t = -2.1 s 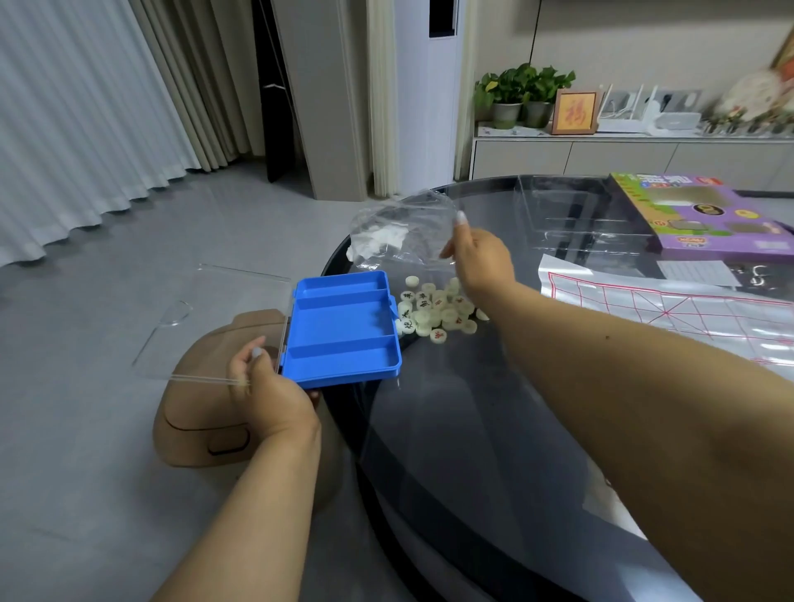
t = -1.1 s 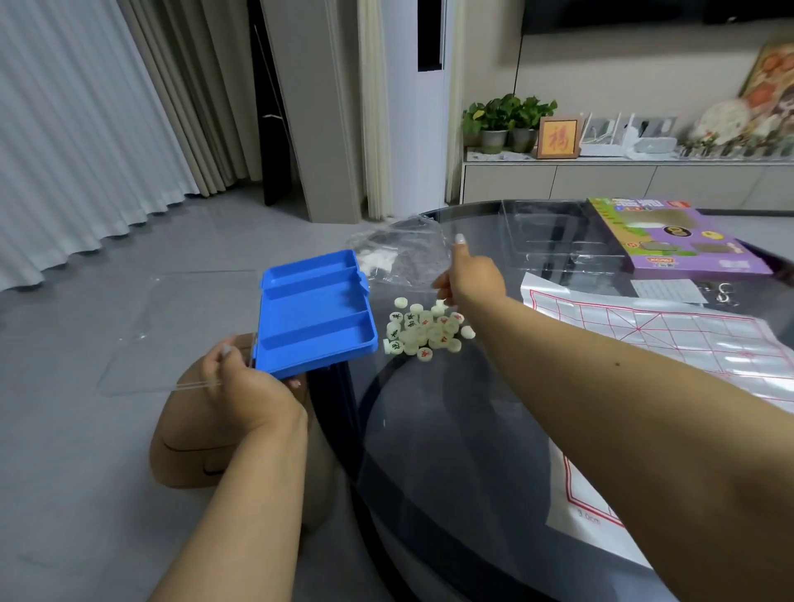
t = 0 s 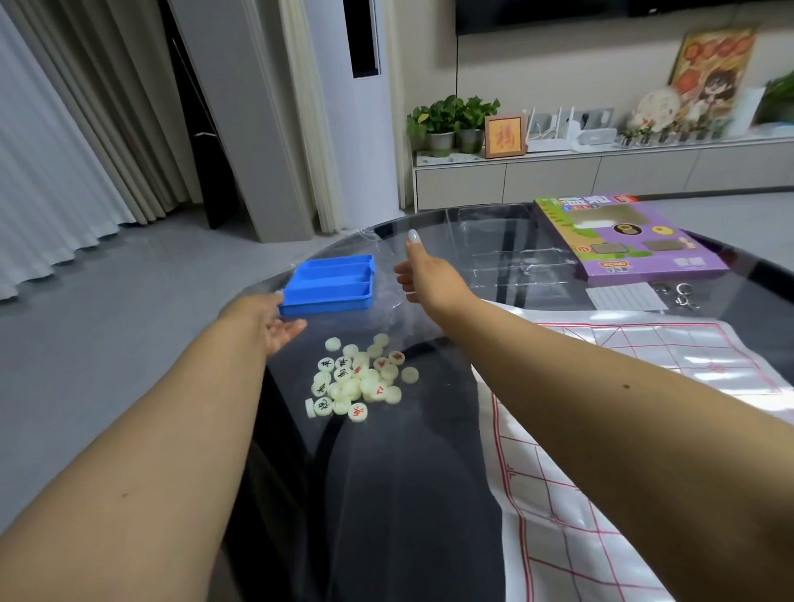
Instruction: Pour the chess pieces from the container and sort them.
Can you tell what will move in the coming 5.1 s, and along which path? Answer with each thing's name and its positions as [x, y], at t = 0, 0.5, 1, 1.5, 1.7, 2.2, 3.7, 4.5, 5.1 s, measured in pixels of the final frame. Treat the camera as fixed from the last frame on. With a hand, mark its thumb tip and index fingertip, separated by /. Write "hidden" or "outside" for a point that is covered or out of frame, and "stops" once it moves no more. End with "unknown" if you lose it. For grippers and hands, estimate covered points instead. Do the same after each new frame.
white chessboard sheet with red grid: [633, 416] [633, 416] [633, 416] [633, 416] [633, 416] [679, 471] [569, 444] [584, 430] [584, 430]
left hand: [287, 298]/[290, 301] [302, 317]/[303, 322] [306, 312]/[290, 320] [414, 252]/[405, 286] [510, 280]/[497, 313] [580, 426]/[536, 365] [524, 413]/[485, 356] [344, 415]/[338, 390] [316, 422]/[307, 400]
right hand: [408, 230]/[391, 270] [448, 242]/[428, 283] [481, 240]/[458, 274] [567, 259]/[566, 295] [594, 272]/[596, 314] [582, 329]/[578, 347] [536, 339]/[537, 332] [379, 402]/[378, 366] [392, 398]/[395, 378]

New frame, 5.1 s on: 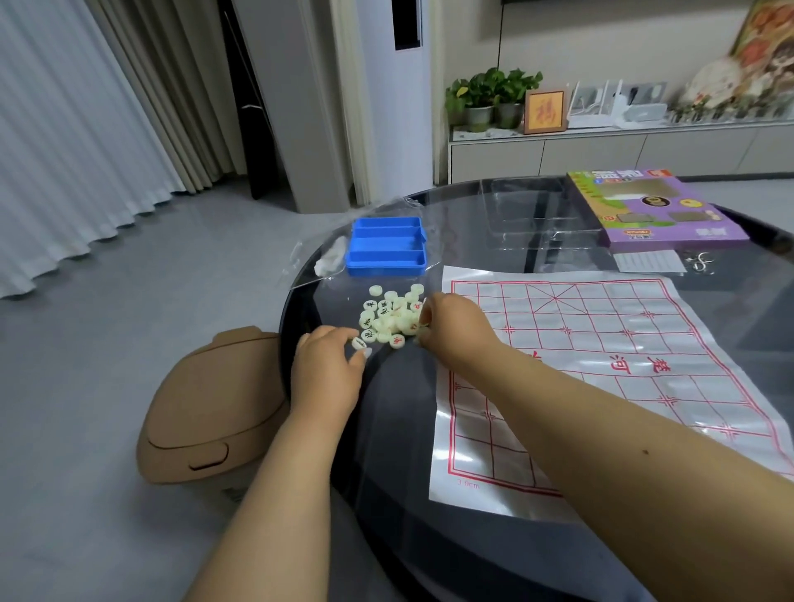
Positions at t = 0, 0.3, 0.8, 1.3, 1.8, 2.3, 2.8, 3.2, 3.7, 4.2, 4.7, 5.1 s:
round chess piece with red character: hidden [420, 323] [405, 351] [402, 368] stops
round chess piece with red character: hidden hidden hidden hidden [386, 347] [379, 356] [383, 371] stops
round chess piece with red character: hidden hidden hidden [404, 332] [405, 335] [405, 352] stops
left hand: [363, 347]/[355, 330] [358, 346]/[353, 335] [376, 346]/[376, 326] [385, 355]/[377, 349] [387, 350]/[387, 338] [373, 340]/[372, 346] [392, 343]/[387, 328] [387, 338]/[383, 346] [377, 332]/[373, 324] [382, 324]/[376, 322] [371, 329]/[361, 342] [378, 325]/[372, 306]
right hand: [425, 332]/[429, 317] [428, 329]/[425, 311] [407, 343]/[406, 340] [411, 333]/[409, 321] [412, 335]/[408, 329] [407, 328]/[395, 318] [401, 318]/[398, 318] [395, 331]/[410, 324] [401, 325]/[411, 332] [403, 318]/[397, 302] [393, 319]/[392, 311] [409, 309]/[404, 301]

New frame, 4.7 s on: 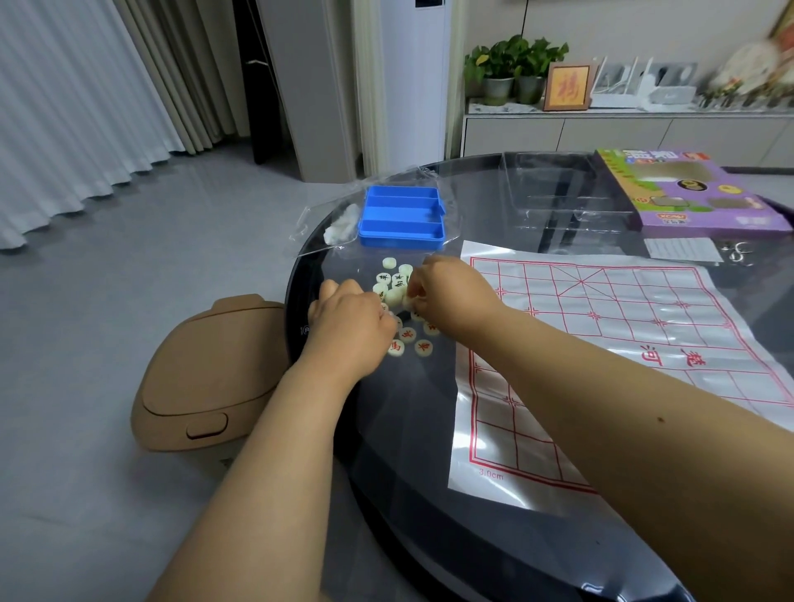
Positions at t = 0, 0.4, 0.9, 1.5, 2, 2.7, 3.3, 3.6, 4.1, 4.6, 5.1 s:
round chess piece with red character: hidden hidden hidden [349, 308] [353, 315] hidden hidden hidden hidden hidden [369, 334]
round chess piece with black character: [418, 317] [418, 317] [418, 317] [418, 317] [418, 317] [418, 317] [385, 316] [385, 316] [383, 312] stops
left hand: [386, 303]/[374, 316] [393, 299]/[387, 279] [397, 288]/[391, 281] [340, 295]/[345, 311] [355, 307]/[356, 300] [389, 328]/[390, 309] [373, 329]/[381, 306] [371, 328]/[384, 306] [367, 303]/[402, 285] [324, 318]/[379, 304] [327, 336]/[370, 321]
right hand: [409, 294]/[408, 285] [427, 284]/[421, 276] [451, 294]/[450, 303] [408, 307]/[413, 301] [423, 292]/[411, 292] [418, 301]/[390, 293] [412, 295]/[407, 295] [409, 293]/[408, 297] [446, 298]/[411, 308] [437, 300]/[403, 294] [408, 284]/[411, 269]

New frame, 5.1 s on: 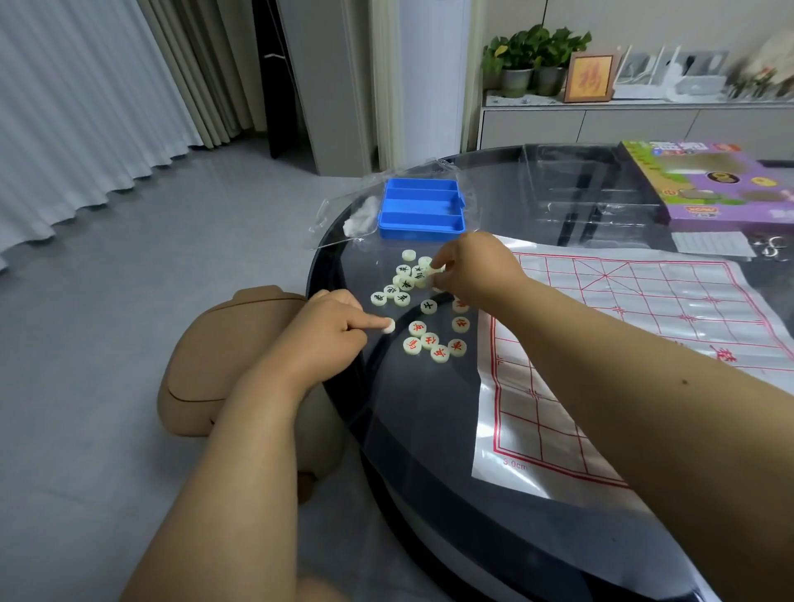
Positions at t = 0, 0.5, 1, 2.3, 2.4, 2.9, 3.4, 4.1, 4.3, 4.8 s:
round chess piece with red character: hidden hidden [426, 291] [424, 292] [424, 292] [424, 292] hidden hidden hidden [416, 308]
left hand: [348, 326]/[390, 312] [407, 272]/[405, 264] [388, 258]/[384, 265] [364, 276]/[374, 270] [367, 281]/[375, 276] [363, 277]/[370, 276] [389, 301]/[401, 289] [410, 289]/[426, 289] [411, 293]/[427, 291] [404, 271]/[393, 286]
right hand: [429, 275]/[431, 261] [431, 276]/[429, 268] [431, 282]/[427, 282] [442, 260]/[420, 263] [440, 264]/[415, 265] [417, 270]/[409, 267] [413, 290]/[412, 294] [452, 280]/[413, 285] [453, 280]/[414, 283] [443, 296]/[408, 301]

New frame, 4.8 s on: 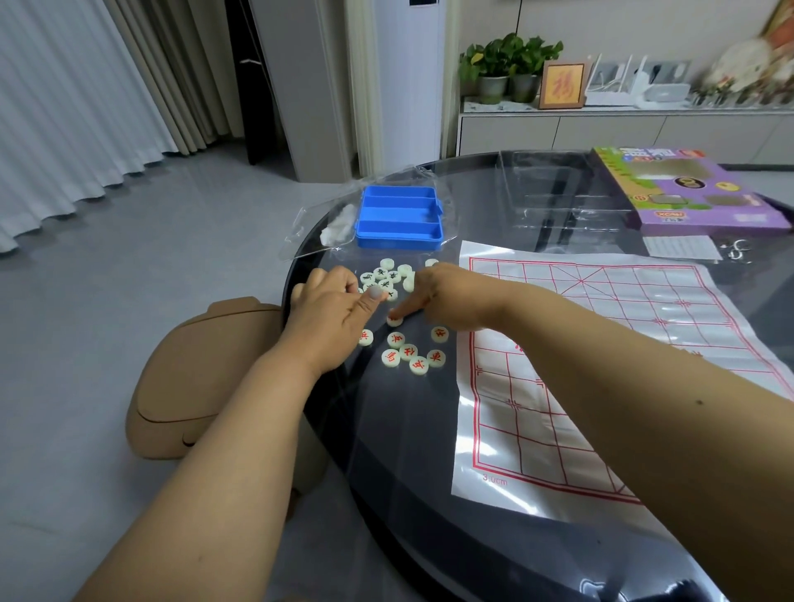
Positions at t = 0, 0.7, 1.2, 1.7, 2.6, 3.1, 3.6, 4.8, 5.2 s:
round chess piece with red character: [395, 319] [395, 335] stops
left hand: [380, 282]/[371, 296] [423, 286]/[426, 276] [431, 290]/[424, 291] [379, 298]/[364, 314] [373, 298]/[384, 312] [368, 286]/[393, 281] [371, 273]/[398, 299] [333, 252]/[359, 298] [343, 263]/[363, 292]
right hand: [422, 306]/[387, 312] [430, 301]/[420, 287] [443, 276]/[434, 281] [425, 281]/[413, 286] [416, 300]/[412, 286] [414, 284]/[414, 291] [411, 286]/[405, 276] [422, 273]/[416, 260] [407, 270]/[415, 273]

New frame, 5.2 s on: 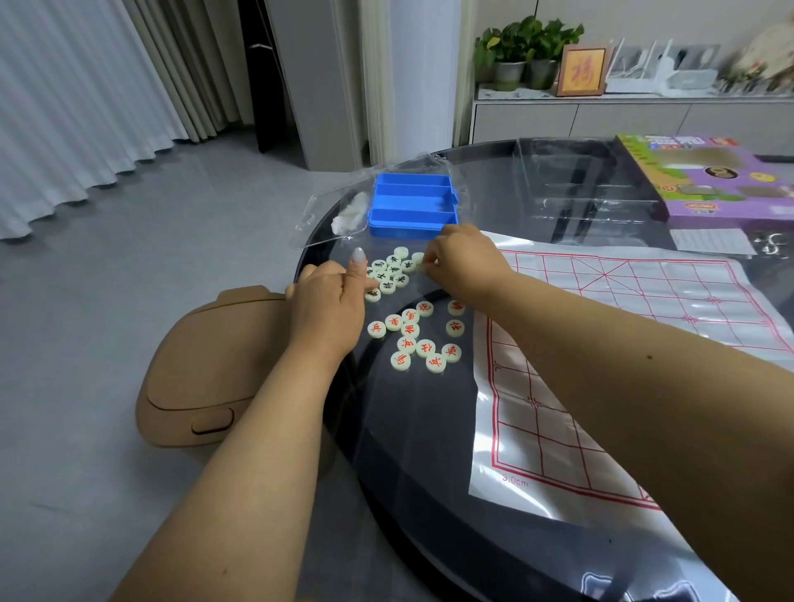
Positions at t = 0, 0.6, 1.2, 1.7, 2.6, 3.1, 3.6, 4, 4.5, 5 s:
right hand: [421, 261]/[429, 264] [428, 254]/[414, 246] [419, 248]/[427, 263] [408, 249]/[394, 242] [456, 250]/[452, 245] [434, 258]/[432, 255] [439, 246]/[442, 251] [457, 234]/[447, 235] [454, 239]/[455, 244] [443, 266]/[449, 259]

